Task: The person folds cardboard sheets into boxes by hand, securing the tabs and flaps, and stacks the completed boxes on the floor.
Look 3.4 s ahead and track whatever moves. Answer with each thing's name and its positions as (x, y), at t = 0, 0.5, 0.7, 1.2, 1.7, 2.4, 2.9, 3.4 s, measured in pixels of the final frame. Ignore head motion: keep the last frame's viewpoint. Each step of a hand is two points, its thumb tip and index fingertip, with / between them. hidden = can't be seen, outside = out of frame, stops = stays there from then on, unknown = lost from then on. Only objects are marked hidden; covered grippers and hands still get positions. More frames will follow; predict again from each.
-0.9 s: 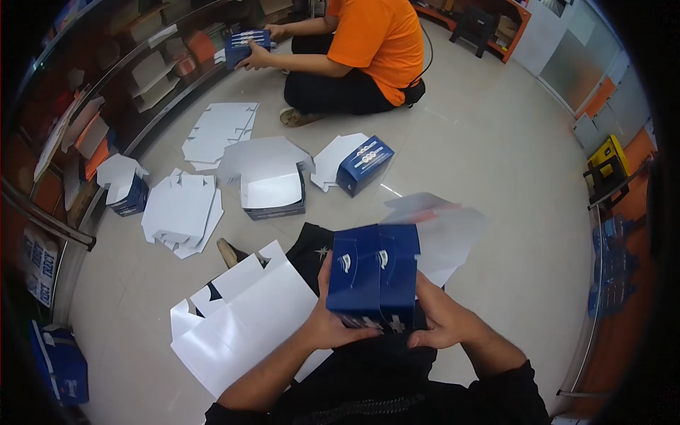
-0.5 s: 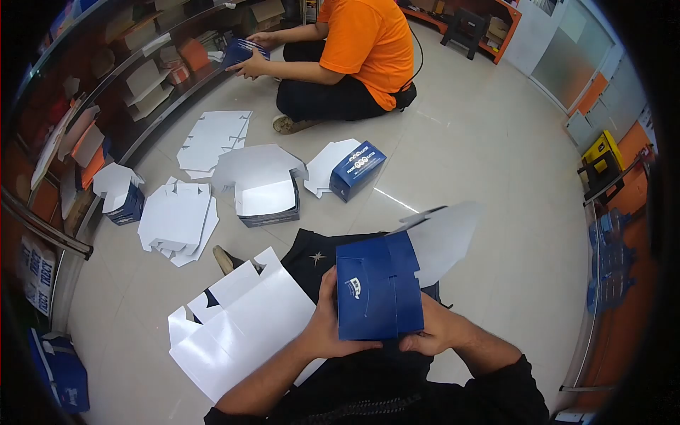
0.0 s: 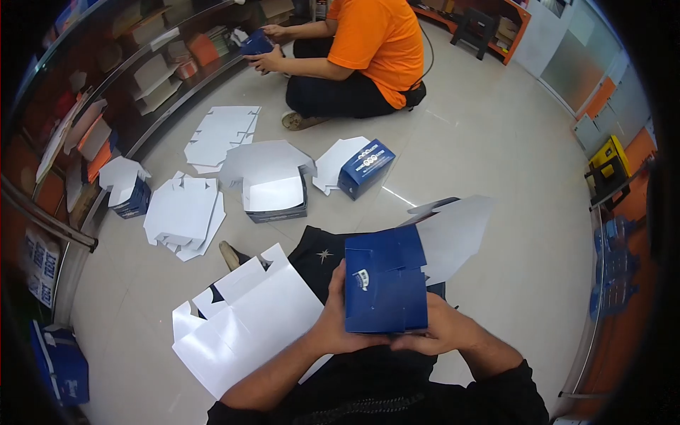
blue cardboard box with open white lid: (391, 278) (448, 186) (442, 208) (443, 214) (437, 214) stops
flat white die-cut cardboard sheet: (253, 323) (253, 323) (253, 323) (253, 323) (254, 334) (237, 294) (242, 285) (254, 286)
left hand: (387, 341)/(358, 262) (301, 320)/(249, 264) (260, 330)/(213, 285) (199, 321)/(174, 296) (187, 346)/(183, 341) (177, 307)/(154, 299) (272, 311)/(269, 301) (283, 309)/(283, 309)
right hand: (396, 348)/(380, 318) (434, 208)/(434, 197) (426, 230)/(427, 218) (441, 223)/(446, 207) (326, 277)/(321, 251) (312, 279)/(308, 255) (325, 276)/(313, 266) (301, 290)/(291, 272)

